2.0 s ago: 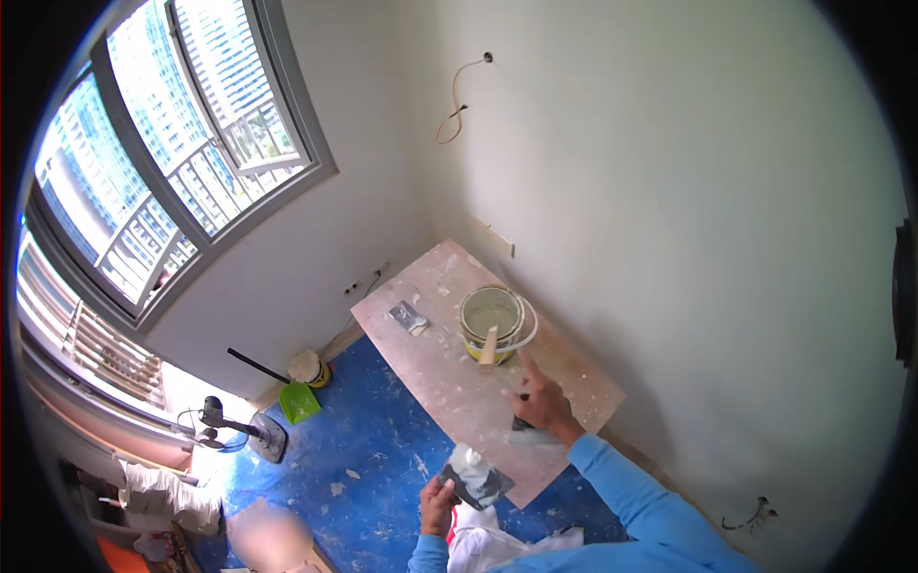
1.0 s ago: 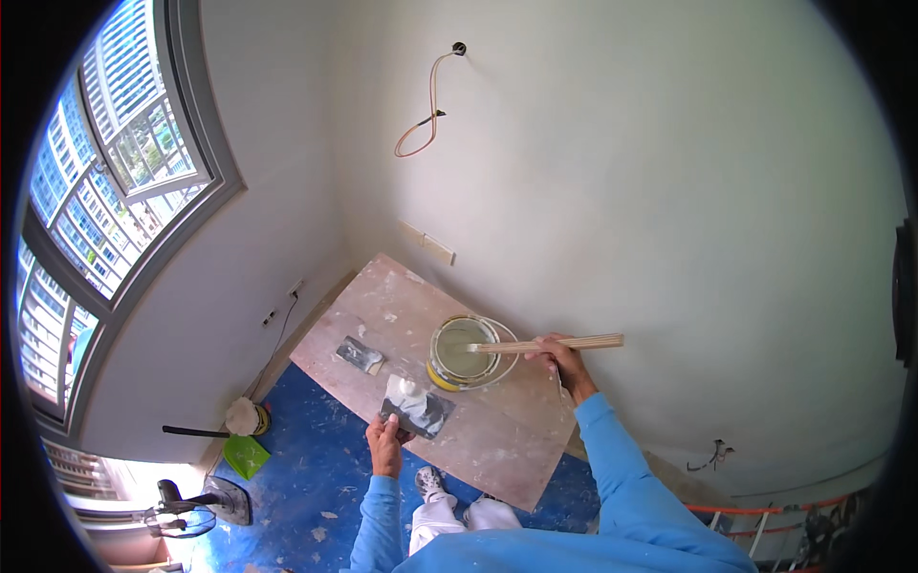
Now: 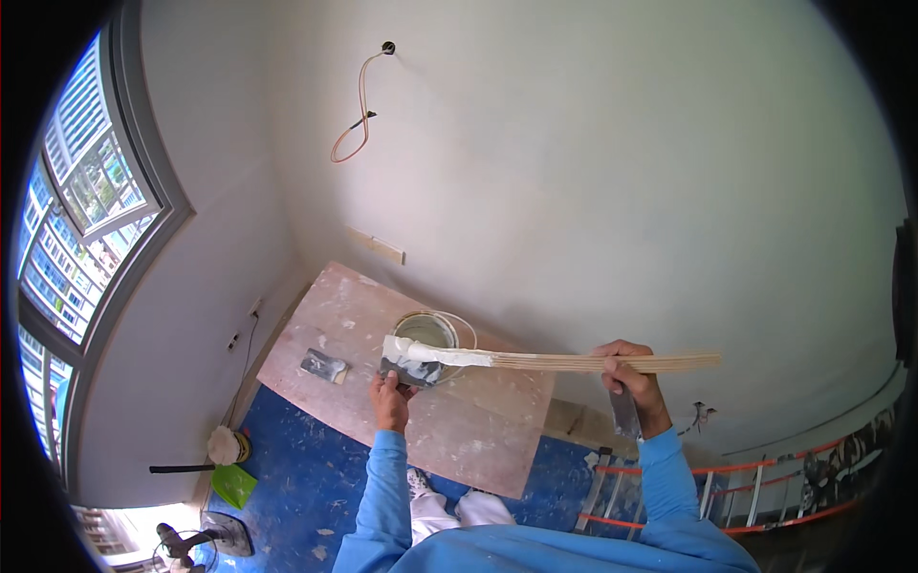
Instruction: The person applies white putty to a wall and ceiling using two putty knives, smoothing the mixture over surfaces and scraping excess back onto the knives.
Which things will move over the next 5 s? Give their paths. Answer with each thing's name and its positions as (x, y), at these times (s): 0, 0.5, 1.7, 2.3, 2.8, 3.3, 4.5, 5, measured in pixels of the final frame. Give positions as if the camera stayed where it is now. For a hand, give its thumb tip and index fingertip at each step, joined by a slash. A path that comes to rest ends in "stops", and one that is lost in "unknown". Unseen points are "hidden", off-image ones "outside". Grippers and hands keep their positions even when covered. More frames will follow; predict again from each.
wide metal putty knife: (412, 364) (409, 365) (414, 370) (403, 329) (399, 323) (638, 416) (611, 427) (627, 411)
wide metal putty knife: (625, 411) (607, 420) (509, 445) (545, 468) (554, 479) (663, 439) (622, 455) (643, 435)
long wooden stirring stick: (556, 361) (526, 434) (489, 391) (488, 367) (488, 367) (488, 367) hidden hidden
left hand: (391, 371)/(394, 363) (395, 374)/(394, 367) (391, 365)/(394, 358) (371, 351)/(386, 333) (380, 359)/(377, 343) (630, 418)/(635, 410) (602, 425)/(602, 421) (618, 411)/(619, 405)
right hand: (609, 362)/(596, 359) (545, 463)/(531, 445) (481, 396)/(478, 381) (522, 434)/(518, 449) (573, 460)/(556, 464) (678, 441)/(665, 427) (624, 460)/(626, 456) (647, 440)/(645, 431)

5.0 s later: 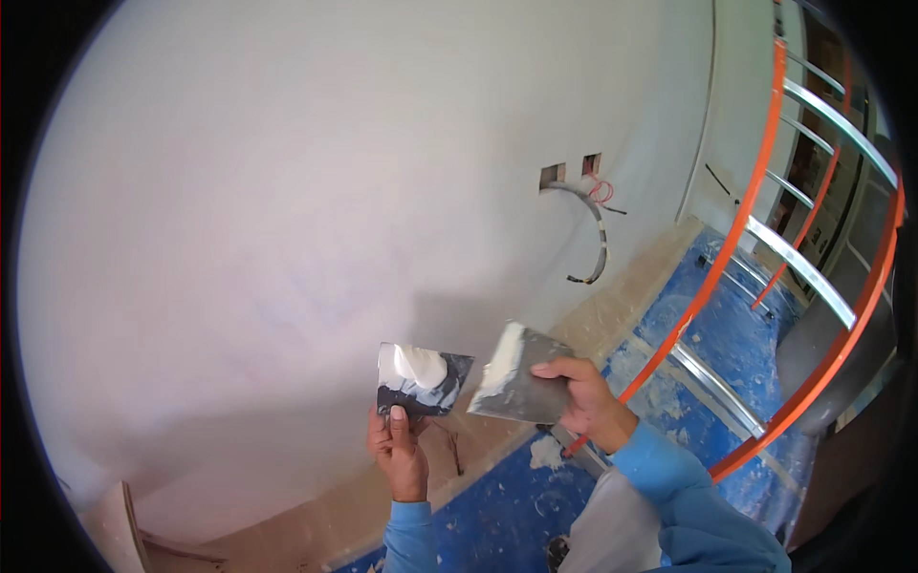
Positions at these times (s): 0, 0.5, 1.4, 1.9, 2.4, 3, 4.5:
wide metal putty knife: (422, 380) (425, 403) (432, 440) (421, 449) (417, 446) (419, 459) (382, 469)
wide metal putty knife: (521, 374) (479, 387) (462, 392) (447, 411) (485, 427) (557, 181) (416, 427)
left hand: (394, 409)/(393, 390) (411, 439)/(426, 416) (396, 451)/(401, 436) (385, 453)/(387, 432) (388, 455)/(394, 437) (379, 460)/(386, 446) (365, 471)/(374, 449)
right hand: (542, 371)/(518, 360) (492, 382)/(469, 369) (493, 391)/(457, 373) (470, 431)/(433, 409) (496, 414)/(480, 408) (548, 189)/(548, 200) (422, 429)/(407, 407)

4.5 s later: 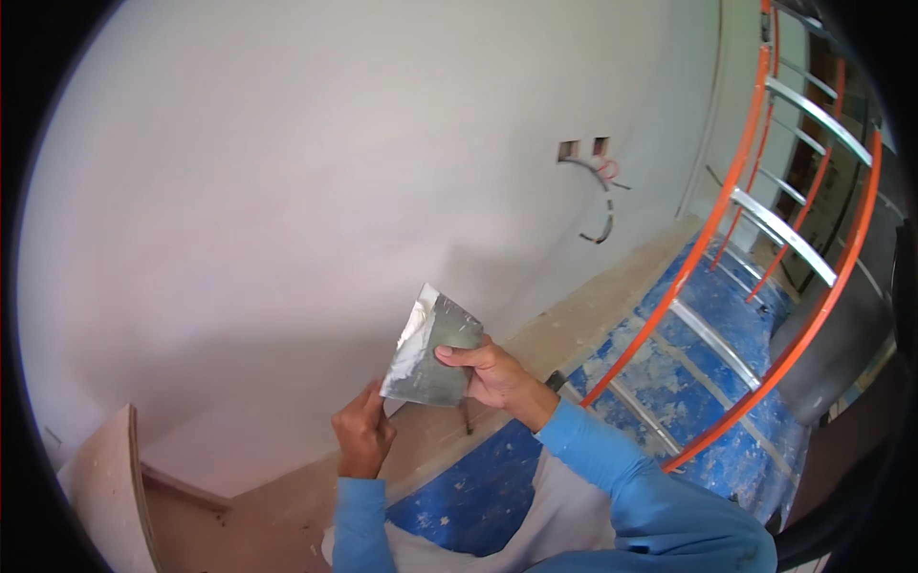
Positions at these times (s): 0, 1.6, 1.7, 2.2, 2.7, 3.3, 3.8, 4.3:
wide metal putty knife: (392, 405) (401, 391) (399, 391) (365, 403) (332, 417) (323, 420) (353, 403) (387, 396)
wide metal putty knife: (432, 348) (559, 116) (551, 113) (487, 109) (395, 121) (248, 250) (462, 176) (524, 116)
left hand: (374, 410)/(385, 383) (378, 398)/(381, 392) (372, 401)/(375, 395) (337, 411)/(342, 402) (302, 429)/(305, 417) (295, 431)/(299, 420) (320, 414)/(325, 399) (357, 404)/(361, 394)
right hand: (439, 348)/(423, 331) (553, 112)/(550, 121) (540, 117)/(539, 127) (483, 126)/(478, 130) (384, 152)/(393, 132) (273, 279)/(265, 236) (486, 209)/(462, 168) (542, 143)/(534, 104)

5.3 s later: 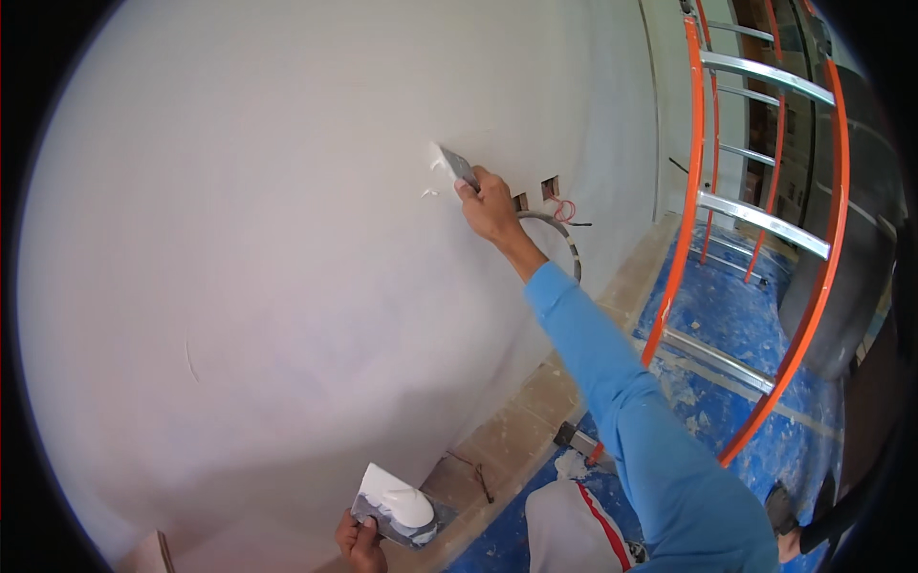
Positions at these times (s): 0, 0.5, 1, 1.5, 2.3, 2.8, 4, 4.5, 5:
wide metal putty knife: (400, 507) (389, 507) (377, 517) (352, 532) (351, 511) (397, 505) (419, 476) (430, 479) (434, 479)
wide metal putty knife: (455, 169) (483, 149) (360, 183) (199, 296) (325, 461) (418, 466) (532, 246) (493, 208) (520, 200)
left hand: (369, 519)/(370, 506) (361, 518)/(364, 509) (348, 529)/(353, 515) (324, 546)/(325, 530) (334, 530)/(333, 519) (365, 516)/(364, 500) (391, 489)/(395, 480) (398, 490)/(402, 478) (406, 492)/(408, 482)
right hand: (466, 181)/(470, 180) (476, 159)/(479, 176) (357, 217)/(361, 211) (226, 335)/(217, 306) (362, 463)/(316, 456) (450, 474)/(404, 464) (530, 257)/(529, 259) (498, 221)/(497, 214) (513, 198)/(510, 209)

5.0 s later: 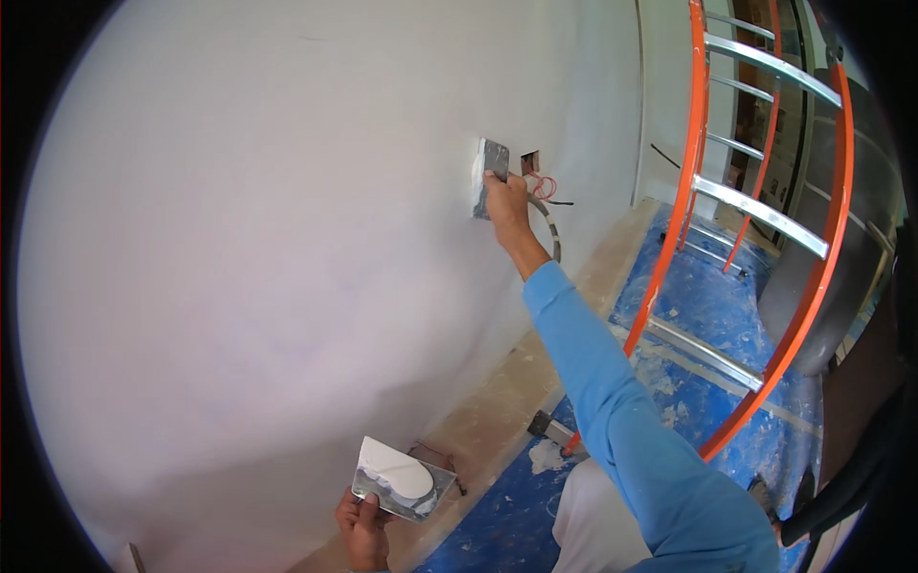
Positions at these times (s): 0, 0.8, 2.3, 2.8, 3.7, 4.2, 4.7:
wide metal putty knife: (400, 480) (341, 515) (321, 510) (347, 510) (388, 491) (381, 489) (388, 486)
wide metal putty knife: (491, 176) (297, 234) (309, 501) (394, 471) (428, 380) (484, 207) (496, 197)
left hand: (370, 494)/(372, 483) (308, 532)/(312, 518) (301, 526)/(297, 510) (319, 522)/(322, 507) (369, 507)/(370, 495) stops
right hand: (483, 175)/(480, 187) (301, 265)/(301, 236) (335, 503)/(292, 491) (418, 479)/(380, 466) (442, 378)/(433, 364) (484, 224)/(484, 219) (486, 210)/(486, 212)

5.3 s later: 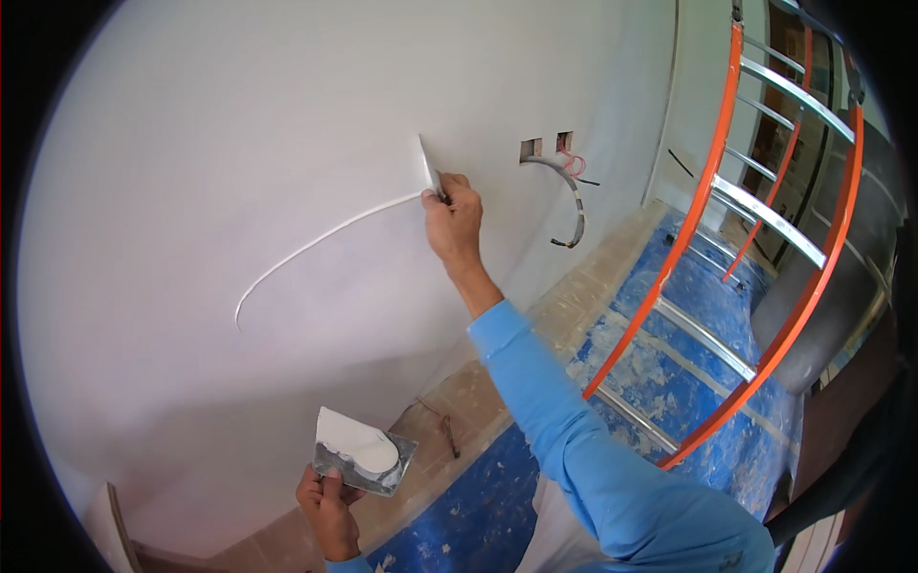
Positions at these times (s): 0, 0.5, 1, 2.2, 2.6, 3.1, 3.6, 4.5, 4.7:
wide metal putty knife: (361, 451) (288, 479) (218, 495) (337, 421) (371, 444) (386, 429) (389, 433) (353, 454) (329, 466)
wide metal putty knife: (432, 169) (312, 240) (220, 367) (441, 362) (413, 403) (530, 213) (504, 196) (439, 203) (390, 222)
left hand: (333, 467)/(337, 458) (265, 499)/(266, 488) (216, 529)/(208, 510) (318, 449)/(319, 434) (369, 449)/(371, 425) (354, 439)/(358, 429) (359, 441)/(365, 434) (318, 470)/(322, 456) (295, 486)/(297, 470)
right hand: (429, 193)/(428, 172) (315, 278)/(319, 233) (246, 401)/(231, 346) (445, 363)/(431, 354) (418, 403)/(402, 388) (522, 232)/(525, 220) (512, 208)/(513, 193) (441, 234)/(438, 200) (393, 262)/(397, 223)

